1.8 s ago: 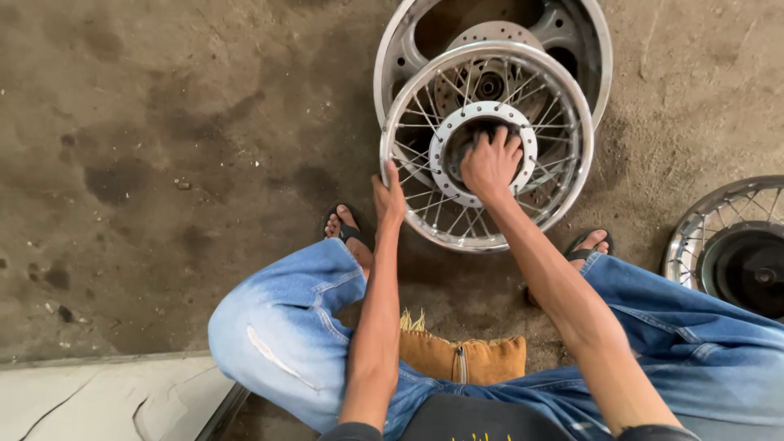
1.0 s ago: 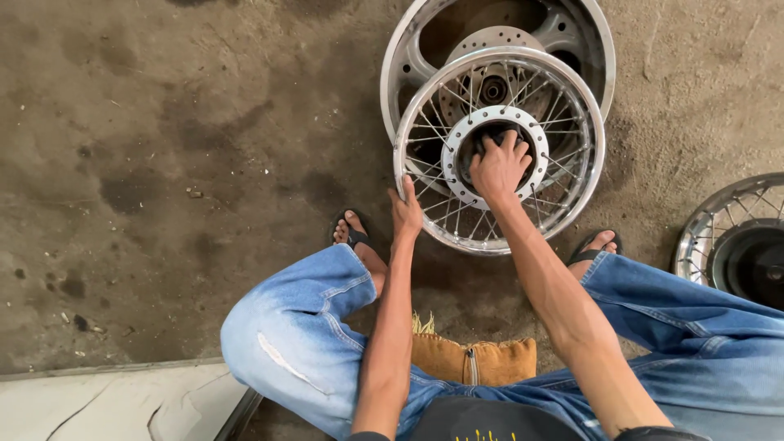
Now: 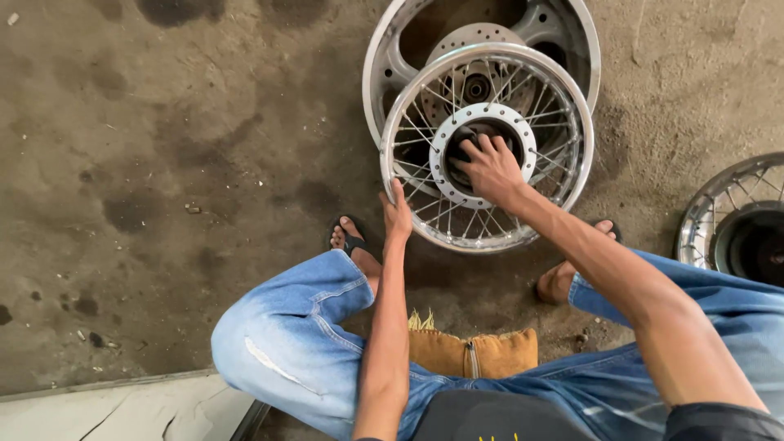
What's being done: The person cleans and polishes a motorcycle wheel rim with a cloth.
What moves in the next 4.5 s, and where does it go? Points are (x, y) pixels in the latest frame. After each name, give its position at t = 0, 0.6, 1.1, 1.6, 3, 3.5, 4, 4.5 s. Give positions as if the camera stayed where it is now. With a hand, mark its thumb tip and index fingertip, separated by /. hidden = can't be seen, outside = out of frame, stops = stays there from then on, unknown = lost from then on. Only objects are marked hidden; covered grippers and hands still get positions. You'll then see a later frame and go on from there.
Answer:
dark gray cloth: (466, 145) (499, 145) (463, 148) (491, 171) (473, 190) (494, 175) (450, 181) (432, 165)
right hand: (472, 177)/(455, 165) (465, 156)/(478, 153) (466, 181)/(463, 176) (468, 190)/(487, 183) (467, 203)/(484, 196) (480, 215)/(479, 198) (440, 205)/(441, 173) (427, 205)/(417, 174)

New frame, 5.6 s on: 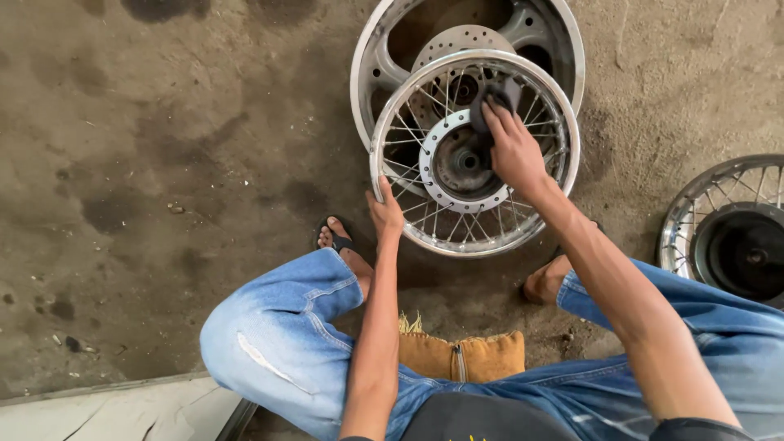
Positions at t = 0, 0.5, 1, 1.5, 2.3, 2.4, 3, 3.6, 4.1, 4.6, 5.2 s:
chrome spoked wheel with silver hub: (473, 156) (470, 154) (468, 147) (468, 153) (471, 154) (472, 155) (472, 155) (477, 157) (478, 158) (478, 153) (487, 145)
dark gray cloth: (495, 104) (504, 159) (430, 180) (479, 170) (427, 192) (428, 170) (453, 120) (416, 133) (423, 144) (463, 204) (406, 165)
left hand: (383, 179)/(367, 187) (380, 178)/(374, 185) (378, 176)/(376, 183) (379, 176)/(373, 184) (381, 177)/(372, 185) (380, 177)/(374, 184) (382, 178)/(373, 187) (385, 179)/(379, 187) (387, 184)/(371, 195) (389, 180)/(382, 189) (407, 212)/(408, 205)
right hand: (497, 145)/(484, 106) (511, 175)/(502, 144) (429, 199)/(426, 165) (487, 186)/(481, 158) (434, 204)/(435, 170) (432, 184)/(436, 153) (457, 141)/(453, 110) (422, 163)/(406, 129) (435, 171)/(417, 152) (468, 231)/(459, 201) (405, 205)/(395, 166)

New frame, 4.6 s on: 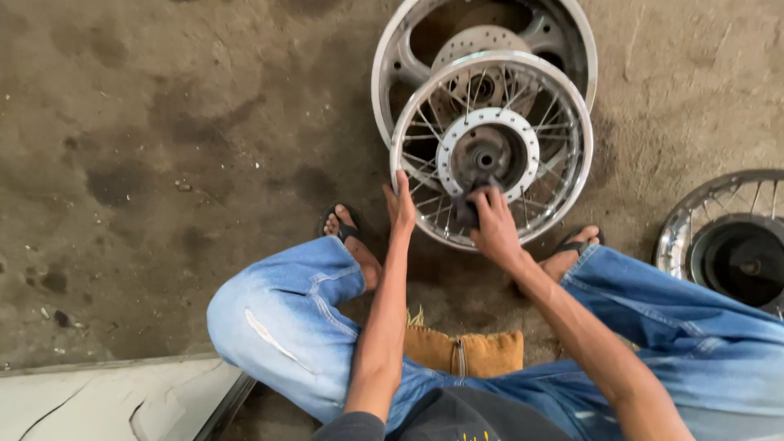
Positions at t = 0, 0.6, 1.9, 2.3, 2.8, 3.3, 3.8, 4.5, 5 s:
chrome spoked wheel with silver hub: (490, 153) (499, 146) (502, 147) (504, 146) (505, 144) (501, 147) stops
dark gray cloth: (474, 202) (421, 159) (418, 160) (477, 131) (444, 140) (443, 135) (444, 143) (404, 137) (421, 205)
left hand: (399, 174)/(391, 184) (415, 207)/(415, 201) (415, 203)/(415, 201) (413, 198)/(416, 193) (411, 196)/(413, 195) (410, 196)/(411, 195) (412, 196)/(410, 200) (401, 200)/(409, 205) (401, 193)/(425, 198)
right hand: (477, 229)/(471, 198) (416, 199)/(410, 159) (416, 198)/(411, 177) (471, 154)/(466, 130) (431, 146)/(436, 133) (413, 167)/(416, 147) (438, 146)/(448, 136) (402, 137)/(407, 129) (422, 210)/(421, 198)

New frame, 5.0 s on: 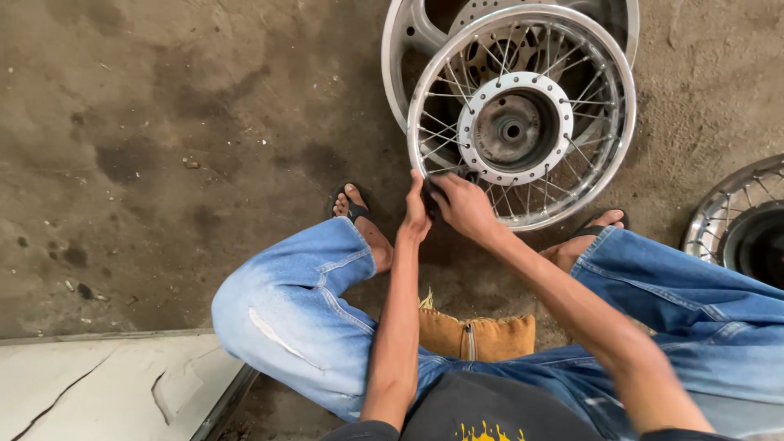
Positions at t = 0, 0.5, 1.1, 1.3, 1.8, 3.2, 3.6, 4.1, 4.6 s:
dark gray cloth: (435, 190) (446, 200) (440, 187) (436, 167) (426, 177) (432, 192) (452, 185) (430, 144) (475, 150)
right hand: (436, 194)/(436, 182) (443, 207)/(444, 194) (441, 203)/(436, 180) (427, 180)/(424, 155) (425, 170)/(431, 158) (432, 195)/(436, 169) (436, 218)/(437, 187) (406, 152)/(426, 135) (474, 178)/(467, 153)

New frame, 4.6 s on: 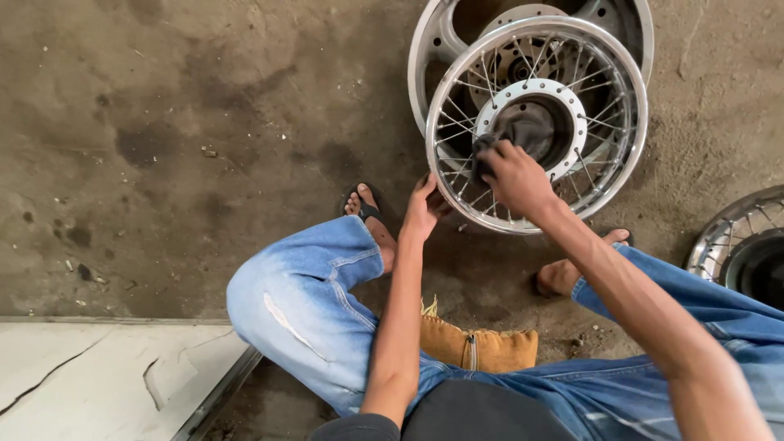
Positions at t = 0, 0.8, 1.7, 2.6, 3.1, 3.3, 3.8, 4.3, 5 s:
dark gray cloth: (490, 152) (483, 144) (524, 100) (473, 127) (439, 116) (441, 114) (473, 83) (455, 151) (440, 156)
right hand: (487, 179)/(481, 155) (478, 155)/(479, 140) (494, 139)/(502, 121) (482, 142)/(481, 123) (444, 121)/(446, 107) (442, 126)/(448, 110) (472, 82)/(485, 64) (476, 170)/(459, 138) (448, 182)/(438, 143)

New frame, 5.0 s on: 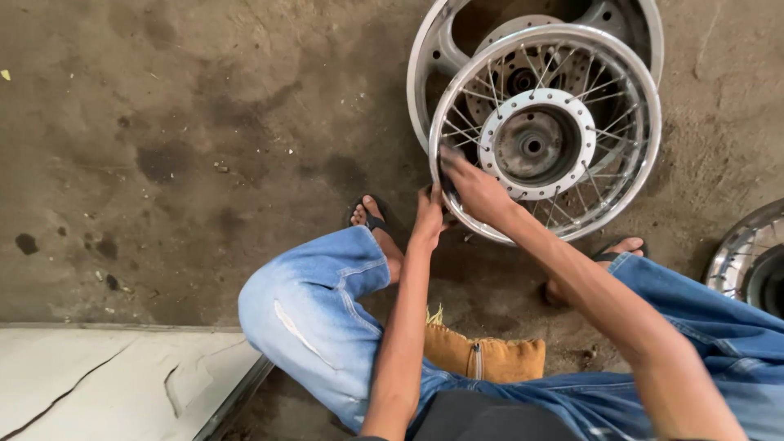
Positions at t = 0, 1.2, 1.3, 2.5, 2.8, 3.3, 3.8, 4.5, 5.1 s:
dark gray cloth: (448, 169) (480, 205) (503, 183) (461, 180) (453, 180) (481, 157) (453, 162) (446, 174) (467, 144)
left hand: (437, 185)/(439, 185) (436, 185)/(441, 184) (436, 185)/(443, 185) (439, 182)/(443, 181) (440, 180)/(448, 182) (438, 174)/(446, 179) (433, 178)/(439, 179) (453, 197)/(454, 195) (454, 199)/(454, 199)
right hand: (457, 194)/(446, 157) (498, 225)/(478, 210) (505, 204)/(491, 173) (487, 196)/(465, 175) (461, 187)/(460, 180) (504, 184)/(484, 147) (469, 169)/(451, 156) (463, 180)/(441, 164) (486, 157)/(470, 133)

